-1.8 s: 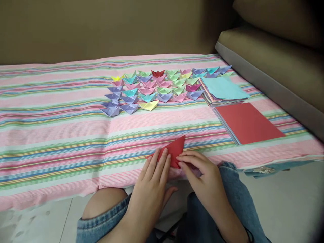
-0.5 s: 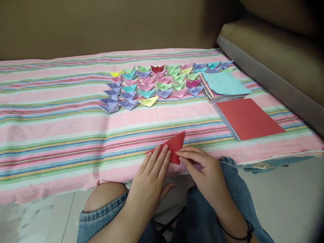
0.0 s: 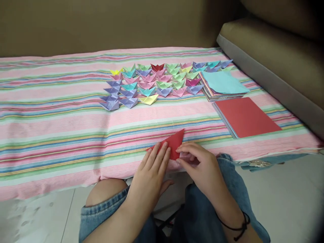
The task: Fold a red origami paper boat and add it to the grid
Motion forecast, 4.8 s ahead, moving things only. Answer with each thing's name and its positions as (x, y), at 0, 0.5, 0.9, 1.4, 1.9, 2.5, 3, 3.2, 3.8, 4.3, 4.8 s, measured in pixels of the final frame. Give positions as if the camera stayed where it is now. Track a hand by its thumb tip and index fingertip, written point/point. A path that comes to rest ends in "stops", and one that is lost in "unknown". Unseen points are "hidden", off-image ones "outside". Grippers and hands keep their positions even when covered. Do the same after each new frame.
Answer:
folded red origami paper: (171, 145) (172, 145) (170, 147) (171, 147) (170, 148) (168, 149) (166, 148) (165, 189) hidden hidden hidden
left hand: (174, 178)/(171, 149) (174, 180)/(171, 150) (173, 183)/(171, 154) (168, 185)/(175, 157) (158, 178)/(173, 158) (144, 170)/(142, 148) (144, 156)/(153, 148) (148, 175)/(123, 130) unknown
right hand: (181, 157)/(176, 152) (178, 157)/(167, 145) (179, 154)/(165, 142) (178, 156)/(166, 144) (179, 157)/(164, 141) (179, 158)/(164, 142) (177, 156)/(171, 156) (190, 181)/(181, 177) unknown

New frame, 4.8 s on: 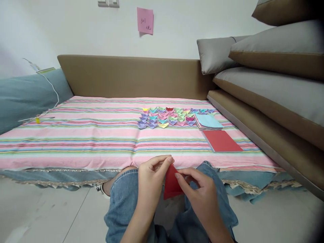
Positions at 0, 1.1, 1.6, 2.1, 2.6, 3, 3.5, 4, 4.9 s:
folded red origami paper: (172, 182) (179, 198) (181, 196) (192, 191) (186, 190) (183, 188) (179, 178) (179, 175) (177, 174)
left hand: (173, 158)/(174, 159) (172, 175)/(159, 153) (171, 179)/(166, 151) (165, 167)/(159, 145) (176, 173)/(179, 181) (172, 170)/(176, 177) (164, 162)/(166, 169) (165, 165)/(164, 171) (169, 158)/(168, 162)
right hand: (178, 173)/(174, 176) (179, 179)/(175, 187) (180, 181)/(175, 188) (190, 177)/(187, 186) (186, 177)/(181, 184) (188, 175)/(183, 181) (192, 168)/(190, 175) (184, 164)/(183, 169) (190, 160)/(190, 164)

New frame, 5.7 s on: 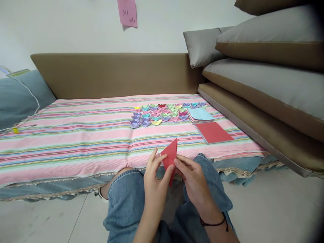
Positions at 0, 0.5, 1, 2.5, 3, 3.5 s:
folded red origami paper: (170, 157) (169, 161) (170, 158) (179, 167) (180, 176) (177, 168)
left hand: (172, 166)/(168, 156) (174, 168)/(172, 156) (171, 162)/(170, 154) (163, 170)/(164, 156) (167, 175)/(167, 167) (164, 171)/(162, 168)
right hand: (175, 160)/(172, 154) (176, 160)/(173, 153) (177, 158)/(173, 151) (178, 162)/(180, 152) (173, 169)/(174, 162) (174, 164)/(170, 163)

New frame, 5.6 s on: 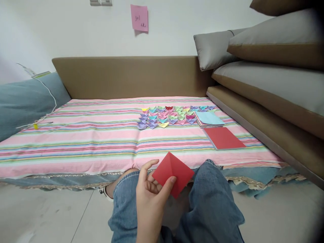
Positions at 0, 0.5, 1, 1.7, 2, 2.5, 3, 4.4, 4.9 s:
folded red origami paper: (173, 173) (176, 170) (177, 177) (180, 182) (180, 185) (176, 182) (167, 174) (172, 179) (172, 180)
left hand: (175, 175)/(156, 162) (174, 175)/(168, 163) (174, 180)/(172, 165) (176, 178)/(177, 169) (176, 176)/(176, 169) (169, 172)/(168, 177) (159, 171)/(159, 174) (174, 184)/(169, 164) (174, 186)/(168, 165)

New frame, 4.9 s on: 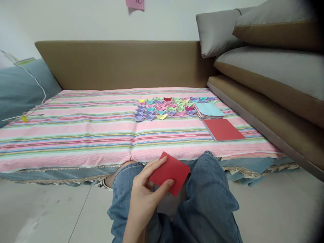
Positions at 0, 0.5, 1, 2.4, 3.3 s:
folded red origami paper: (170, 173) (173, 177) (174, 180) (164, 176) (170, 177)
left hand: (171, 179)/(166, 157) (174, 183)/(171, 159) (174, 187)/(178, 160) (167, 179)/(163, 156) (169, 181)/(164, 157)

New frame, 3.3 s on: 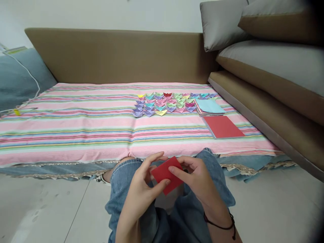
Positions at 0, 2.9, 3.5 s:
folded red origami paper: (168, 175) (173, 170) (162, 126)
left hand: (168, 178)/(163, 154) (166, 158)/(153, 144) (164, 115)/(157, 110)

